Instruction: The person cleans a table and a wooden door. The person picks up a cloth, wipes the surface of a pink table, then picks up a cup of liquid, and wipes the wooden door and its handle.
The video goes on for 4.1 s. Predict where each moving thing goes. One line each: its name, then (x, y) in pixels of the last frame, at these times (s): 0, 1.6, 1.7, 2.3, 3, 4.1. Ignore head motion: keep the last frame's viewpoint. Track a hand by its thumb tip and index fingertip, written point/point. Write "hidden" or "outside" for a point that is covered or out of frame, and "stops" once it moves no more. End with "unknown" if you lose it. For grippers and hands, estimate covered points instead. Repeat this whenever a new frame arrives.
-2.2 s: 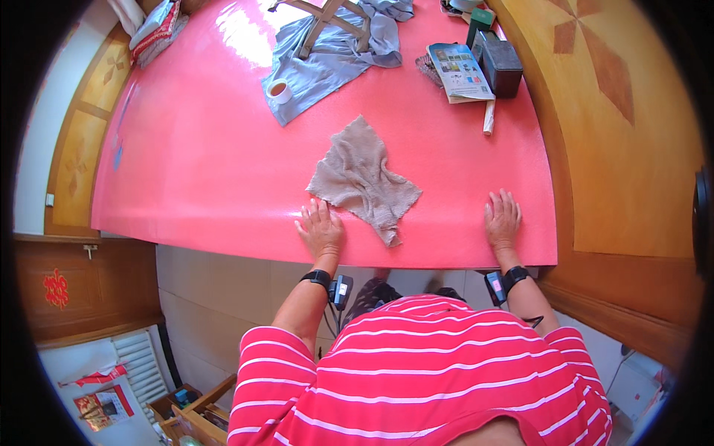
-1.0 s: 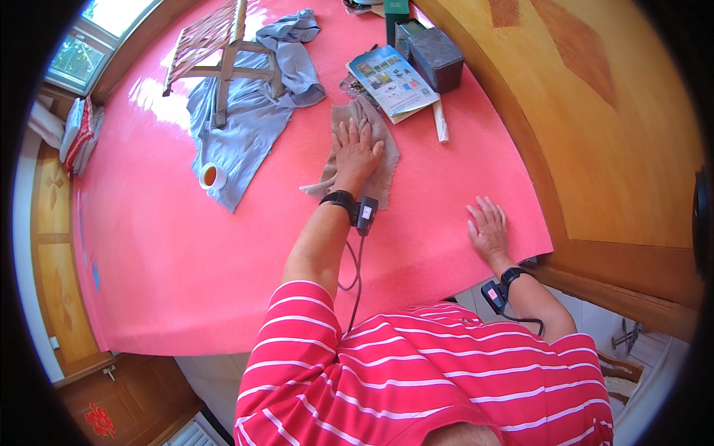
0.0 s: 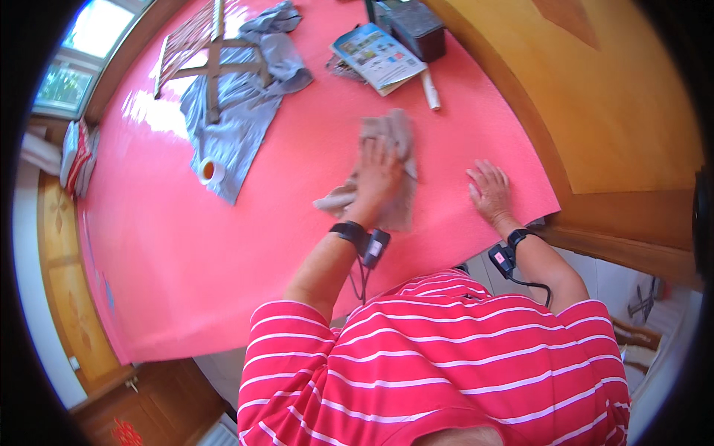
grey-beige cleaning cloth: (379, 173) (391, 237) (379, 234) (522, 184) (546, 193) (564, 214)
left hand: (403, 172)/(402, 152) (329, 259)/(315, 251) (328, 258)/(316, 249) (324, 250)/(313, 243) stops
right hand: (476, 187)/(474, 170) (418, 220)/(419, 191) (404, 242)/(402, 214) (511, 212)/(512, 201) (554, 207)/(557, 193) (559, 234)/(561, 222)

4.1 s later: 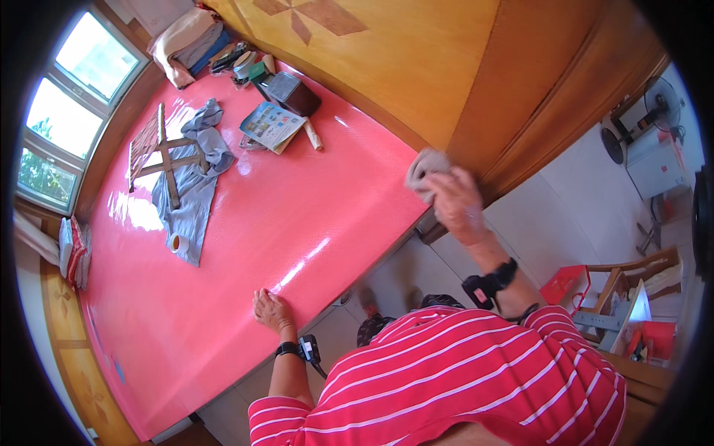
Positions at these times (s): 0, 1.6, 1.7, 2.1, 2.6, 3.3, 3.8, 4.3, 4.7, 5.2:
grey-beige cleaning cloth: (428, 174) (488, 204) (501, 175) (512, 29) (449, 148) (452, 226) (441, 126) (474, 59) outside hidden
left hand: (271, 294)/(262, 289) (271, 291)/(263, 287) (271, 290)/(264, 287) (272, 289)/(263, 286) (273, 290)/(265, 286) (285, 261)/(279, 253) (438, 113)/(453, 88) (507, 71)/(489, 32) unknown
right hand: (441, 195)/(432, 183) (512, 202)/(512, 186) (498, 195)/(510, 175) (496, 64)/(499, 30) (470, 155)/(464, 143) (453, 189)/(444, 173) (522, 153)/(517, 104) (603, 60)/(600, 35) (602, 71)/(597, 52) (600, 69)/(599, 56)

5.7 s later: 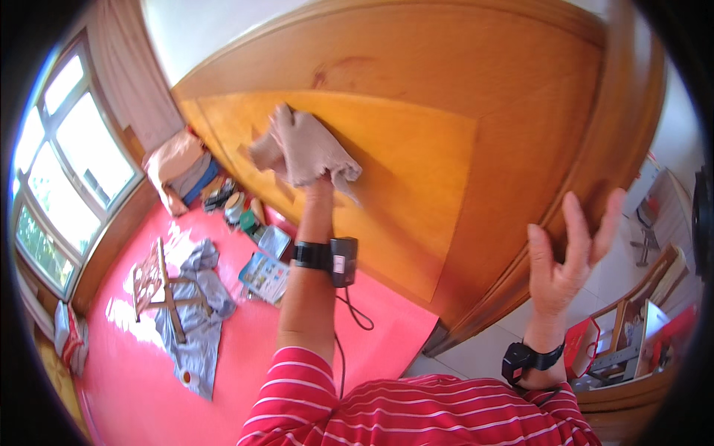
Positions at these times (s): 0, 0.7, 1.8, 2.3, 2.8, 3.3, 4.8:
grey-beige cleaning cloth: (303, 149) (390, 291) (303, 219) (327, 111) (370, 102) (301, 190) (462, 140)
left hand: (299, 134)/(283, 119) (395, 267)/(387, 267) (313, 207)/(314, 202) (342, 74)/(347, 64) (377, 82)/(342, 39) (307, 178)/(303, 165) (493, 119)/(494, 70)
right hand: (539, 227)/(568, 196) (538, 224)/(557, 201) (528, 228)/(542, 206) (529, 229)/(546, 208) (526, 228)/(544, 204) (528, 222)/(546, 197) (527, 228)/(550, 210)

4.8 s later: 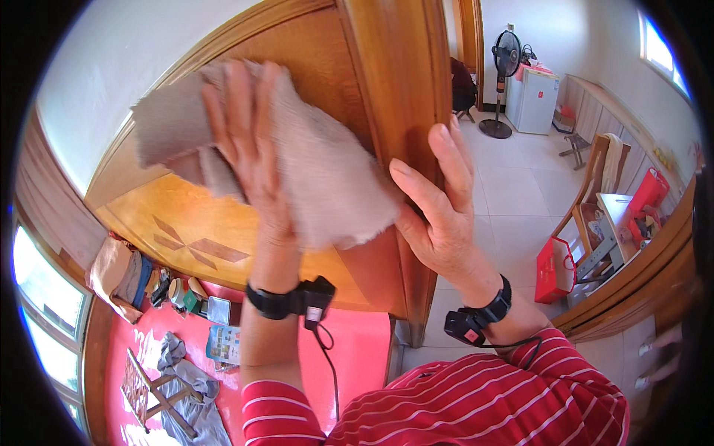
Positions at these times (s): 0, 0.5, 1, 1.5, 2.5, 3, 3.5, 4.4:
grey-beige cleaning cloth: (268, 154) (385, 140) (382, 94) (377, 43) (371, 295) (318, 303) (220, 403) (254, 396)
left hand: (293, 117)/(267, 74) (412, 155)/(441, 104) unknown
right hand: (394, 197)/(394, 169) (476, 224)/(471, 207) (491, 235)/(481, 233) (480, 255)/(472, 253) (424, 187)/(457, 107) (417, 181)/(465, 121) (415, 180)/(468, 120) (416, 168)/(461, 115)

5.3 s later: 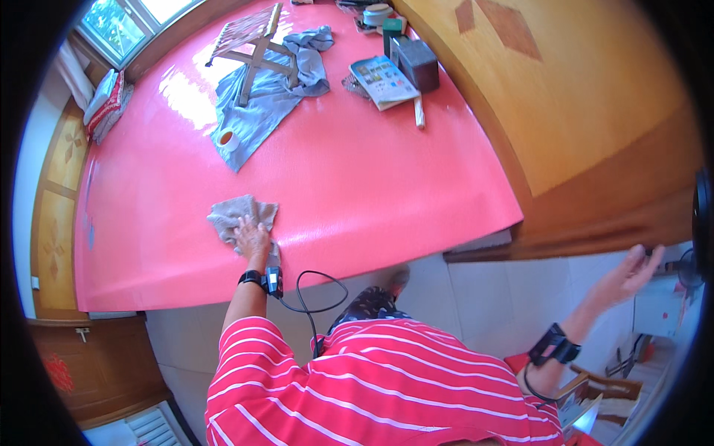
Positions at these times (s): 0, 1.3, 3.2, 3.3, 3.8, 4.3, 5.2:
grey-beige cleaning cloth: (244, 223) (203, 215) (165, 181) stops
white teacup with pink flowers: (228, 139) (228, 139) (220, 124) (202, 120) (113, 171) (106, 183) (109, 182)
left hand: (260, 226)/(244, 217) (202, 213)/(193, 206) (210, 137)/(217, 144) (189, 134)/(196, 145) (112, 191)/(122, 189) (94, 207)/(103, 205) (94, 191)/(102, 193)
right hand: (641, 249)/(656, 246) (373, 235)/(378, 221) stops

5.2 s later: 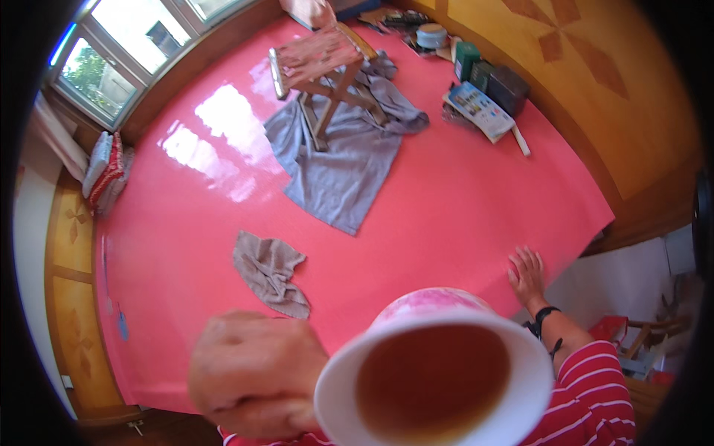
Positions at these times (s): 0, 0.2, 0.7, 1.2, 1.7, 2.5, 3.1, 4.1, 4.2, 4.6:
grey-beige cleaning cloth: (269, 271) (269, 271) (269, 271) (269, 271) (269, 271) (269, 271) (269, 271) (392, 296) (401, 298) (424, 308)
white teacup with pink flowers: (433, 377) (411, 310) (378, 296) outside outside (314, 246) (333, 175) stops
left hand: (326, 410)/(311, 386) (331, 343)/(339, 339) (293, 333)/(321, 324) outside outside (262, 263)/(288, 271) (331, 188)/(338, 193) (397, 308)/(401, 287) (399, 312)/(405, 292) (390, 306)/(398, 288)

